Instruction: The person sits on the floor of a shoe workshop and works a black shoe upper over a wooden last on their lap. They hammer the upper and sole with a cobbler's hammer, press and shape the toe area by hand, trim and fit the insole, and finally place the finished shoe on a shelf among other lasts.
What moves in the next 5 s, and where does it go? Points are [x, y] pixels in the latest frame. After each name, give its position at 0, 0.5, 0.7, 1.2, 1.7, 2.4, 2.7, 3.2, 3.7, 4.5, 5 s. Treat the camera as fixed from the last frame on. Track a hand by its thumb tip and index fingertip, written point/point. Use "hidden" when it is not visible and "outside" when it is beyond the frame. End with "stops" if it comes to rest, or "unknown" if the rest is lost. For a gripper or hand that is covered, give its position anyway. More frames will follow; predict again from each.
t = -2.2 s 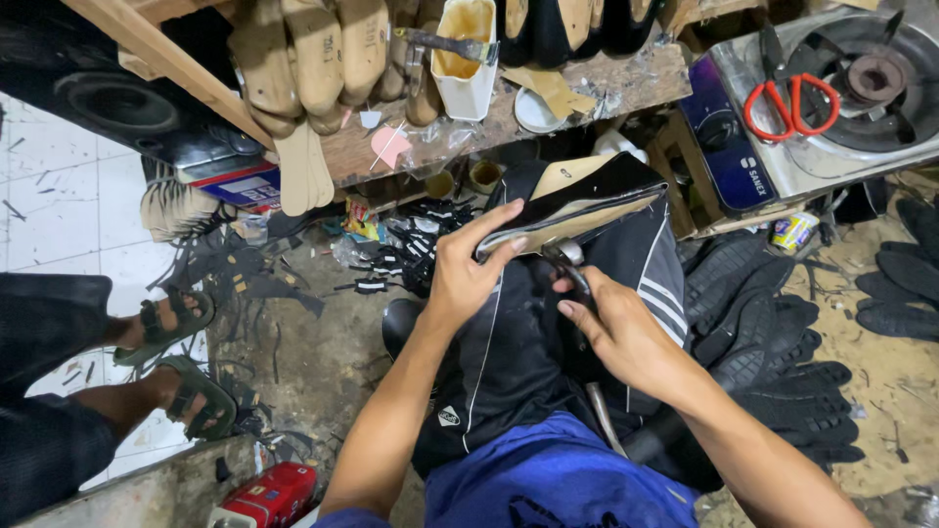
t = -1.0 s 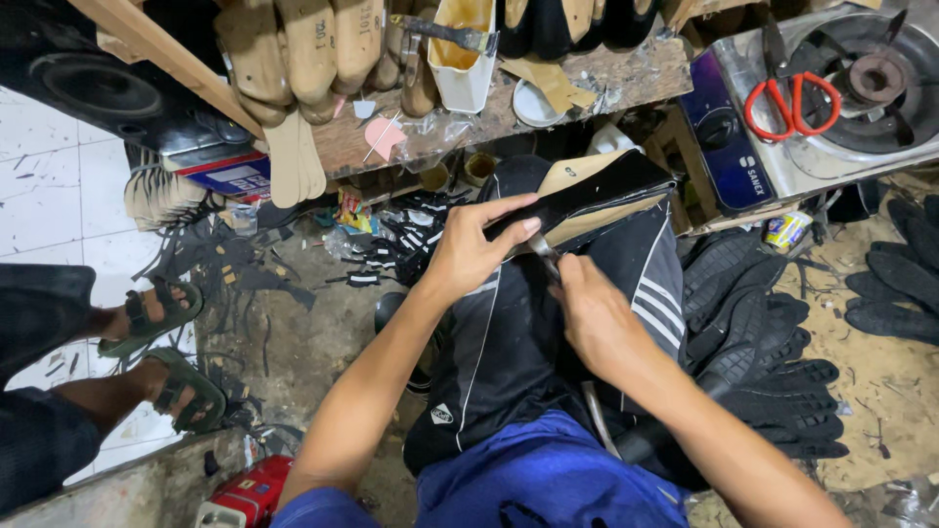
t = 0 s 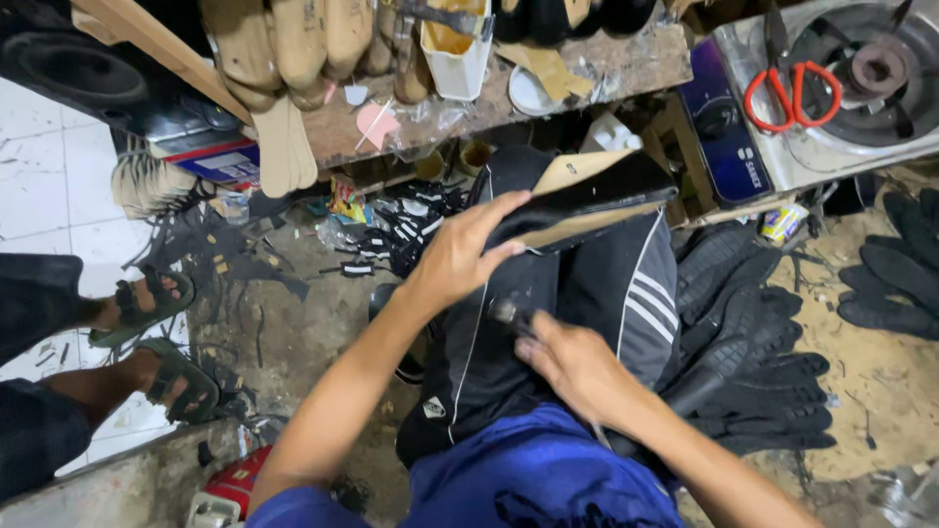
black shoe upper on wooden last: [584, 198] [585, 246] [571, 238] [559, 224] [533, 260] [649, 151] [577, 172] [568, 184] [566, 189] [628, 185] [630, 194]
metal lasting pincers: [521, 323] [522, 381] [522, 381] [522, 381] [522, 381] [589, 293] [746, 177] [737, 163] [713, 161] [714, 242] [714, 247]
left hand: [523, 248]/[523, 192] [501, 256]/[481, 210] [490, 246]/[517, 235] [534, 251]/[543, 224] [506, 202]/[527, 184] [661, 170]/[674, 106] [671, 168]/[687, 108] [666, 184]/[688, 130] [664, 181]/[686, 134] [648, 203]/[677, 135] [648, 204]/[680, 140]
right hand: [523, 349]/[541, 338] [652, 234]/[649, 213] [640, 278]/[641, 256] [548, 324]/[579, 266] [589, 304]/[557, 295] [594, 324]/[572, 291] [699, 197]/[731, 204] [692, 178]/[717, 175] [685, 176]/[710, 168] [703, 227]/[682, 242] [690, 233]/[673, 243]

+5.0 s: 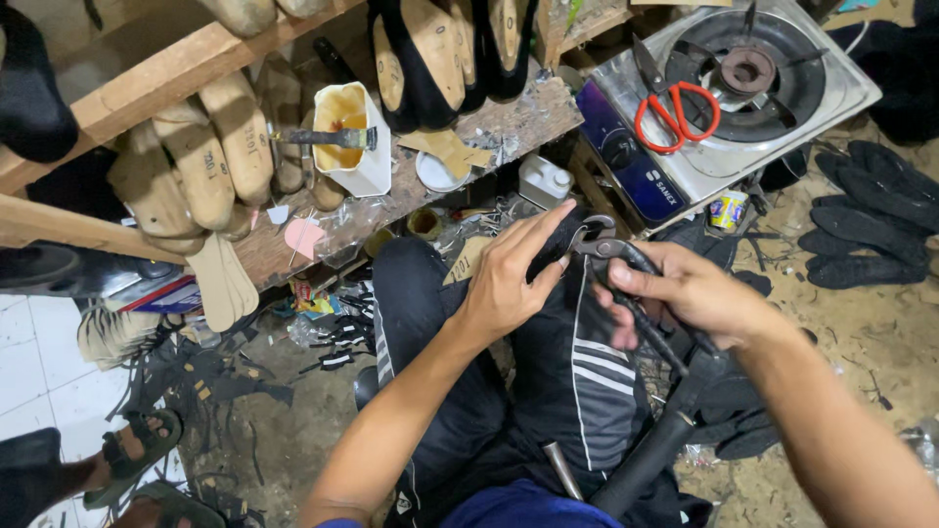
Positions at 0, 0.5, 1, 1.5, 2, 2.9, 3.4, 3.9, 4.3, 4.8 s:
black shoe upper on wooden last: [540, 257] [539, 246] [529, 261] [537, 265] [536, 281] [535, 300] [534, 308] [517, 331] [533, 335] [532, 339]
metal lasting pincers: [637, 285] [578, 250] [569, 244] [581, 240] [588, 250] [599, 267] [592, 282] [547, 480] stops
cobbler's hammer with black handle: [635, 472] [635, 472] [635, 472] [635, 472] [635, 472] [635, 472] [635, 472] [632, 488] [734, 347] [614, 294]
left hand: [561, 260]/[568, 199] [554, 258]/[559, 187] [534, 233]/[542, 192] [543, 239]/[546, 198] [552, 235]/[560, 208] [558, 242]/[575, 224] [574, 239]/[587, 230] [499, 249]/[519, 229] [544, 287]/[548, 248] [544, 287]/[542, 255]
right hand: [609, 278]/[600, 288] [622, 295]/[609, 262] [611, 271]/[607, 259] [612, 278]/[615, 258] [604, 285]/[617, 268] [597, 286]/[597, 275] [577, 316]/[590, 305] [660, 481]/[632, 462] [716, 373]/[721, 334] [583, 290]/[595, 270]

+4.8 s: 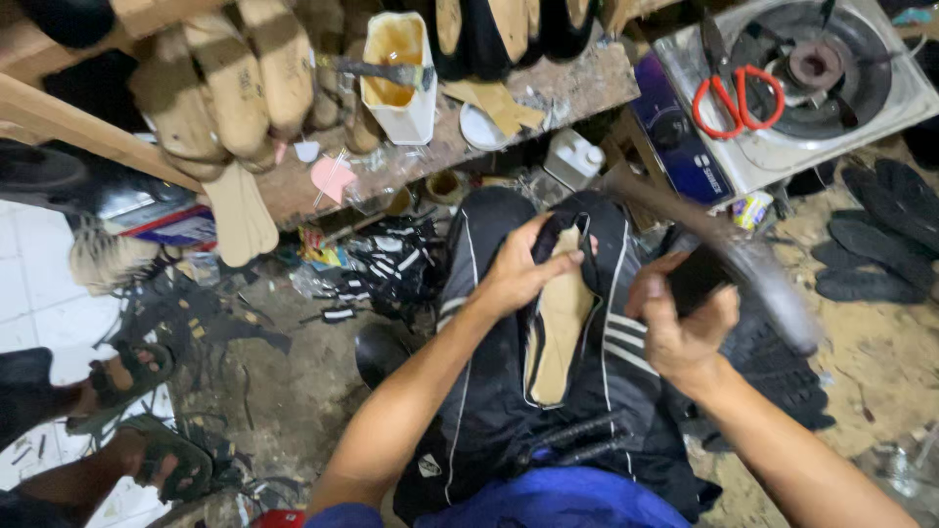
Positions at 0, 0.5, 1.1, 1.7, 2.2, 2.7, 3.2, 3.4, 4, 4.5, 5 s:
black shoe upper on wooden last: [559, 311] [562, 315] [563, 324] [552, 314] [554, 233] [559, 242] [578, 270] [585, 267] [569, 251] [569, 251] [564, 258]
metal lasting pincers: [569, 444] [569, 444] [569, 444] [569, 444] [529, 454] [637, 312] [655, 311] [618, 267] [589, 255] [590, 267] [586, 276]
cobbler's hammer with black handle: [710, 261] [647, 260] [624, 310] [630, 419] outside stops
left hand: [579, 260]/[580, 227] [582, 261]/[576, 225] [531, 201]/[590, 220] [546, 236]/[559, 224] [556, 222]/[537, 161] [507, 191]/[542, 151] [556, 242]/[580, 198] [560, 248]/[582, 201] [550, 234]/[566, 161] [549, 243]/[563, 157] [561, 250]/[577, 162]
right hand: [637, 263]/[652, 244] [616, 272]/[624, 242] [616, 316]/[623, 293] [645, 412]/[642, 385] [542, 466]/[537, 432] [612, 319]/[605, 311] [614, 328]/[586, 302] [659, 322]/[653, 290] [653, 301]/[642, 272] [606, 302]/[621, 285] [595, 310]/[606, 289]

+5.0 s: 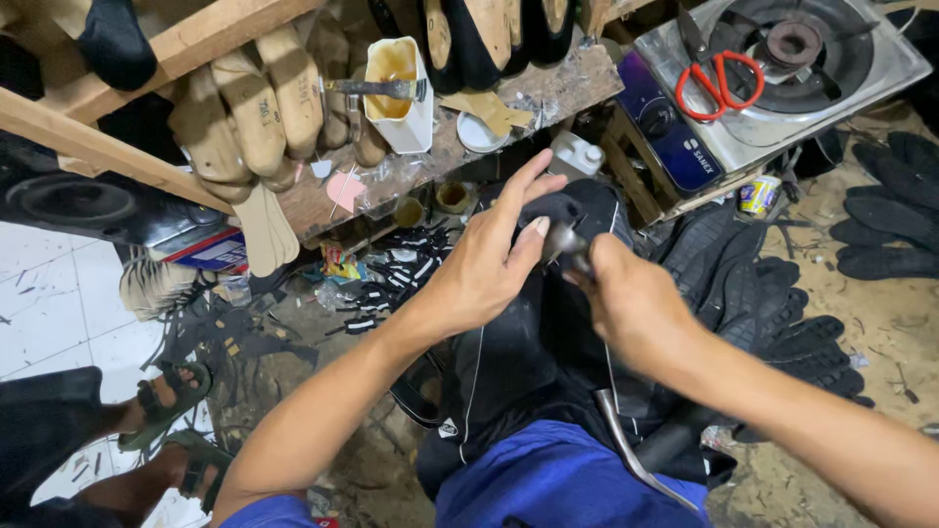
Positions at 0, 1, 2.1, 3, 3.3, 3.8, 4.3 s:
black shoe upper on wooden last: [546, 232] [524, 258] [506, 253] [562, 288] [559, 294] [563, 298] [563, 304]
metal lasting pincers: [574, 252] [556, 302] [509, 430] [521, 441] stops
cobbler's hammer with black handle: [660, 444] [660, 444] [660, 444] [888, 361] [613, 267] [682, 204] [654, 214]
left hand: [543, 225]/[548, 143] [518, 272]/[516, 199] [487, 292]/[489, 244] [534, 175]/[584, 214] [530, 176]/[585, 215] [521, 183]/[578, 223] [522, 188]/[575, 221]
right hand: [589, 286]/[596, 265] [554, 334]/[563, 317] [526, 446]/[517, 416] [849, 374]/[827, 333] [616, 305]/[622, 294] [650, 250]/[652, 264] [616, 235]/[624, 235]

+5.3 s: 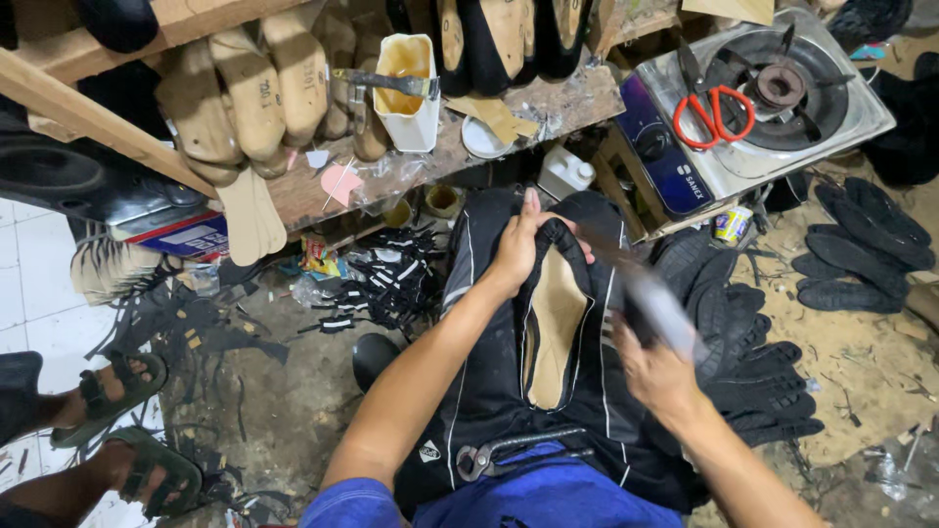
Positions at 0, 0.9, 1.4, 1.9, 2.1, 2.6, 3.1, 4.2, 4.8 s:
black shoe upper on wooden last: [555, 318] [556, 318] [555, 326] [533, 216] [540, 218] [532, 215] [517, 202] [566, 262] [553, 230]
cobbler's hammer with black handle: [641, 299] [619, 257] [647, 245] [725, 214] [735, 197] [648, 251] [674, 171] [666, 432] [666, 432]
left hand: [527, 197]/[574, 236] [526, 197]/[575, 232] [558, 250]/[568, 243] [551, 221]/[550, 169] [552, 225]/[550, 173] [541, 204]/[531, 156] [518, 186]/[508, 144] [502, 216]/[541, 166] [504, 240]/[531, 222]
right hand: [615, 315]/[621, 307] [604, 276]/[614, 270] [624, 280]/[634, 267] [692, 271]/[688, 254] [685, 254]/[674, 242] [616, 270]/[624, 239] [630, 220]/[624, 232] [669, 353]/[626, 304] [528, 353]/[574, 279]

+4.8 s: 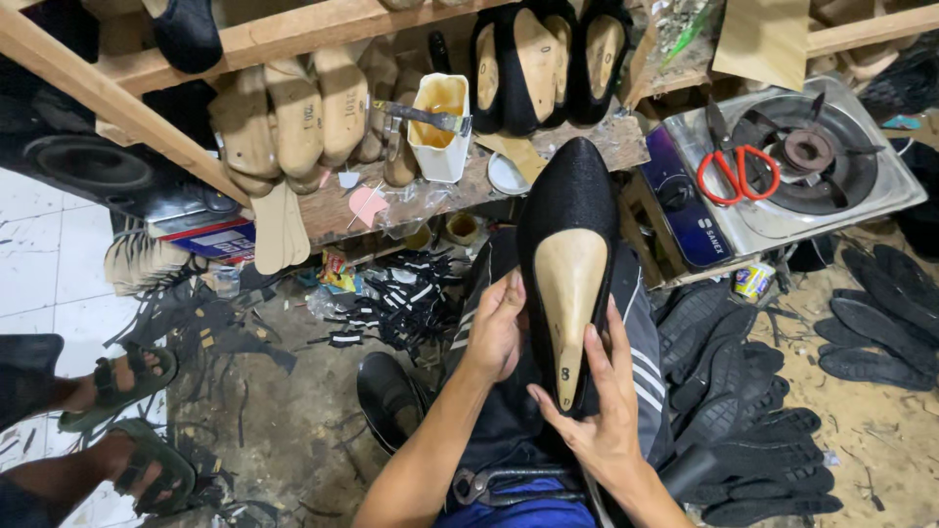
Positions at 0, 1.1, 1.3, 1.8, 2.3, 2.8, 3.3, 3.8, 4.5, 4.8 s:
black shoe upper on wooden last: [568, 271] [573, 299] [576, 300] [573, 299] [568, 332] [567, 337] [612, 208] [605, 194] [522, 269] [537, 270]
left hand: [519, 276]/[547, 260] [582, 311]/[596, 231] [584, 304]/[597, 236] [585, 329]/[586, 239] [574, 348]/[572, 276] [569, 351]/[583, 285] [621, 240]/[649, 162] [628, 213]/[652, 149] [482, 265]/[436, 245] [494, 296]/[474, 271]
right hand: [532, 392]/[584, 322] [581, 304]/[597, 238] [581, 296]/[597, 243] [588, 315]/[595, 260] [581, 361]/[608, 320] [585, 373]/[596, 333] [626, 225]/[643, 176] [635, 210]/[632, 184] [507, 511]/[505, 466] [496, 493]/[510, 468]

